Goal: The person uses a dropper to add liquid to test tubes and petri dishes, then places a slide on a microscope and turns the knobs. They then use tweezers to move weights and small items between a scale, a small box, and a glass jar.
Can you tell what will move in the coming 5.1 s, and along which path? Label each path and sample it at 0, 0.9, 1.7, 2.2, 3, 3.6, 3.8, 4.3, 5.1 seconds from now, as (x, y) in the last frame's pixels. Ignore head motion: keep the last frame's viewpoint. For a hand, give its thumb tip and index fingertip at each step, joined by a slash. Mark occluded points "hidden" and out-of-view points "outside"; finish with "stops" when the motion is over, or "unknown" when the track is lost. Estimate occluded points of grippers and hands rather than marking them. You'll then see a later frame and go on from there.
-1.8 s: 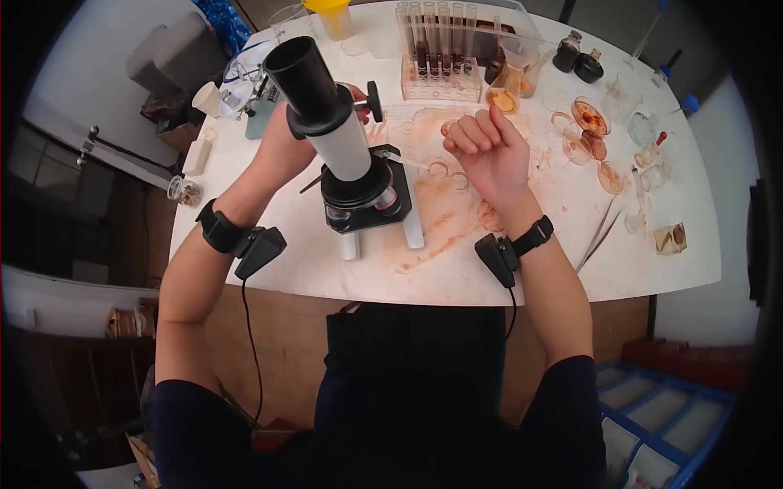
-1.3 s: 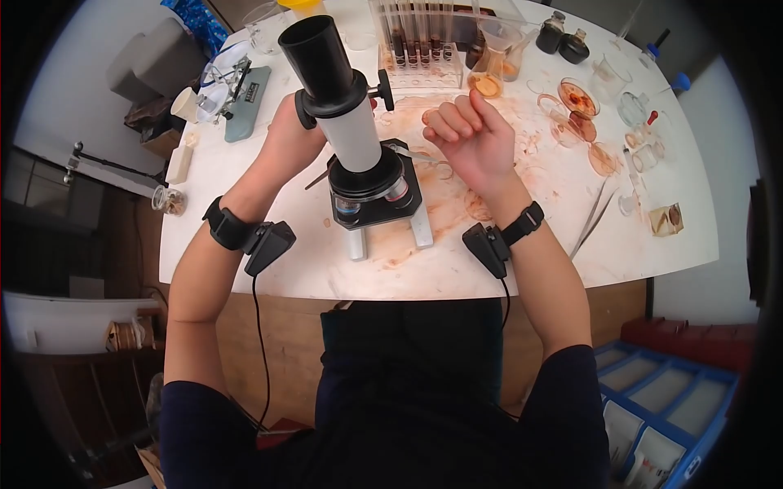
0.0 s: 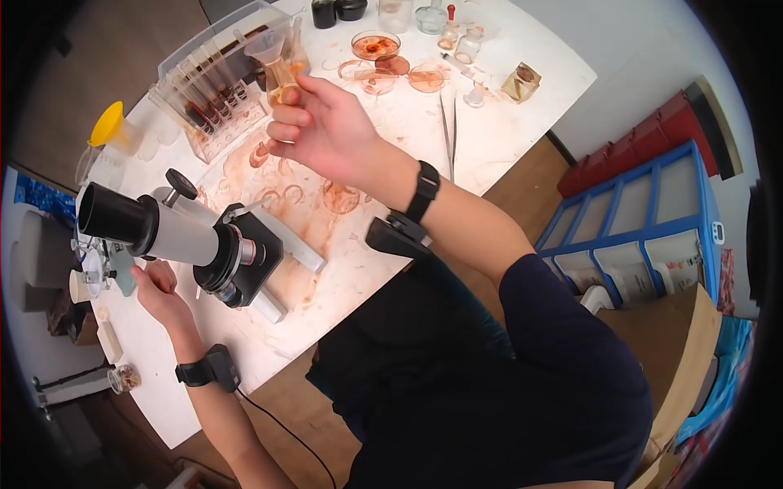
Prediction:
glass dropper with red bulb: (450, 22) (450, 23) (461, 9) (467, 13) outside (148, 42) (144, 53) (148, 71) (169, 82)
right hand: (299, 73)/(300, 101) (456, 5)/outside outside outside outside (128, 15)/(134, 10) (122, 27)/(126, 25) (119, 41)/(120, 43) (144, 74)/(146, 64)

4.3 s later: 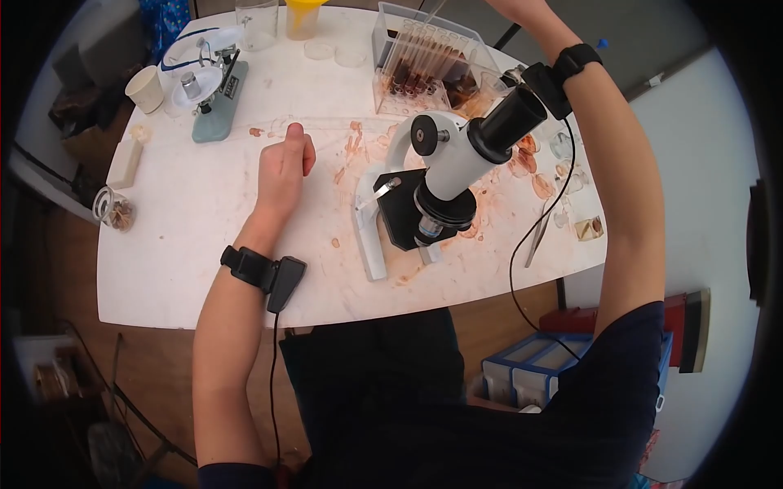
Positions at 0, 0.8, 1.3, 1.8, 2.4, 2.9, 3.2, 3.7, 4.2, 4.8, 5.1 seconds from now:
glass dropper with red bulb: (434, 13) (421, 34) (420, 35) (420, 35) (419, 35) (420, 34) (418, 34) (423, 27) (433, 15) stops
right hand: outside (434, 13)/(433, 7) (432, 14)/(431, 9) (432, 13)/(432, 10) (431, 13)/(432, 12) (431, 13)/(432, 11) (430, 14)/(432, 10) (435, 6)/(438, 2) outside stops

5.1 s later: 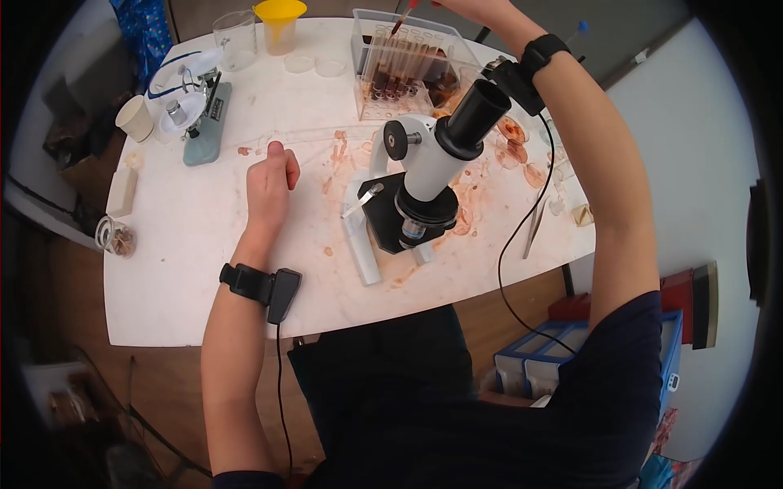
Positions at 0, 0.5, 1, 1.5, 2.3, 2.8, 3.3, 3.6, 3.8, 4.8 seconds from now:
glass dropper with red bulb: (405, 15) (498, 71) (555, 124) (566, 180) (564, 189) stops

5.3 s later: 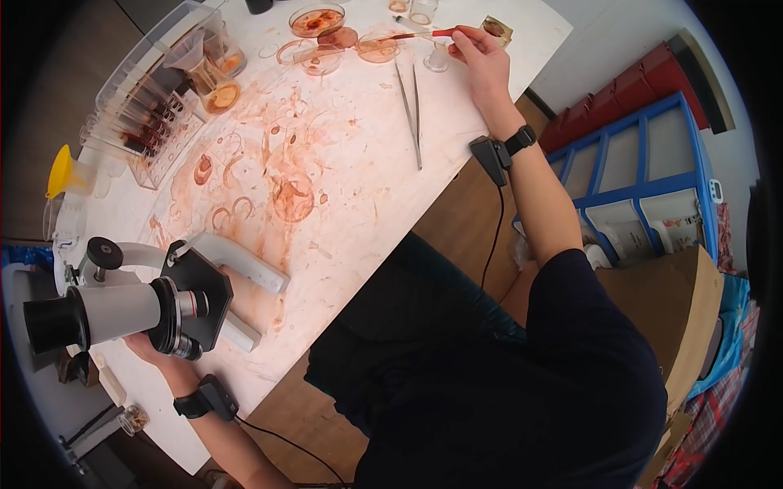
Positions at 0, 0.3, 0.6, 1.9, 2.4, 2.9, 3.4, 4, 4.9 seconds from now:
glass dropper with red bulb: (425, 34) (424, 35) (424, 34) hidden (425, 33) (430, 28) (432, 29) outside (87, 81)
left hand: (133, 308)/(122, 299) (133, 311)/(121, 300) (137, 309)/(125, 299) (137, 311)/(126, 301) (133, 309)/(122, 298) (133, 308)/(124, 295) (114, 315)/(127, 297) (113, 321)/(152, 327) (112, 315)/(152, 323)

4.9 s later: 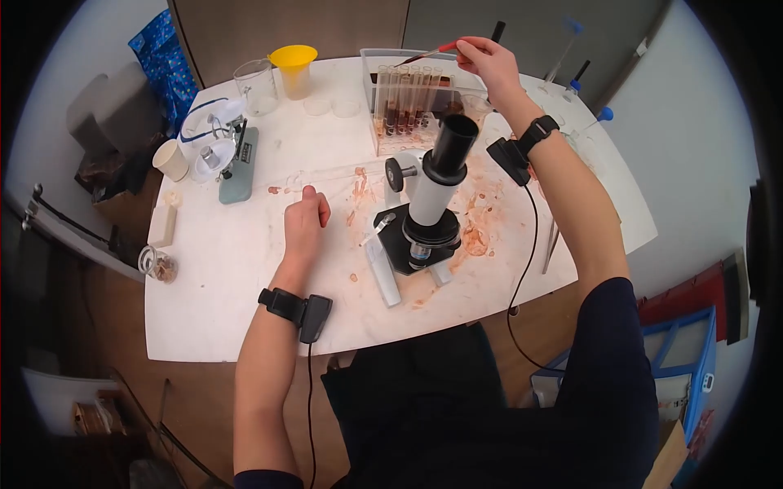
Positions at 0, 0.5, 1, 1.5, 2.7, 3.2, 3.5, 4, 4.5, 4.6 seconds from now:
glass dropper with red bulb: (429, 53) (425, 57) (397, 69) (395, 76) (388, 77) stops
right hand: (460, 43)/(458, 41) (451, 43)/(452, 41) (410, 40)/(413, 34) (400, 51)/(401, 46) (392, 51)/(394, 47) stops

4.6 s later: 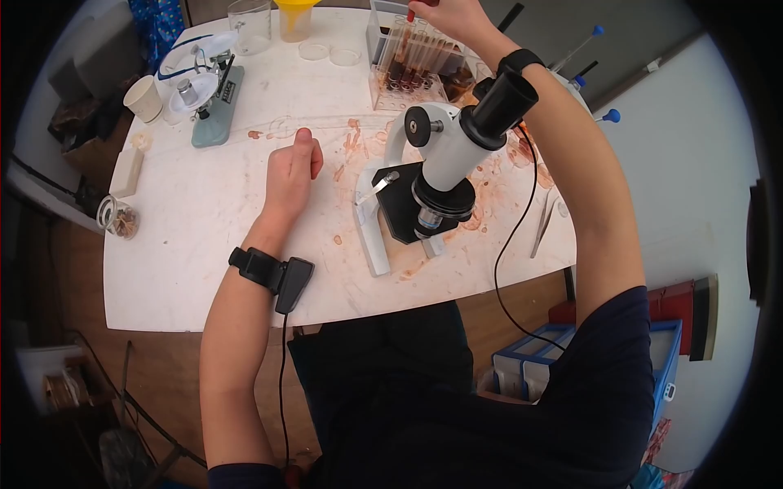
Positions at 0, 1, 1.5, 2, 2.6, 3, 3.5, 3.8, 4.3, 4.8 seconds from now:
glass dropper with red bulb: (406, 28) (413, 23) (418, 19) (461, 21) (612, 189) (606, 171) (586, 169) stops
left hand: (302, 125)/(307, 176) (303, 125)/(307, 175) (304, 127)/(310, 175) (298, 128)/(303, 175) (297, 128)/(296, 174) stops
right hand: (415, 2)/outside outside outside (522, 12)/(519, 12) (630, 201)/(629, 199) (625, 176)/(623, 176) (604, 170)/(605, 170) (556, 181)/(565, 172) (537, 180)/(552, 164) (538, 179)/(554, 164)

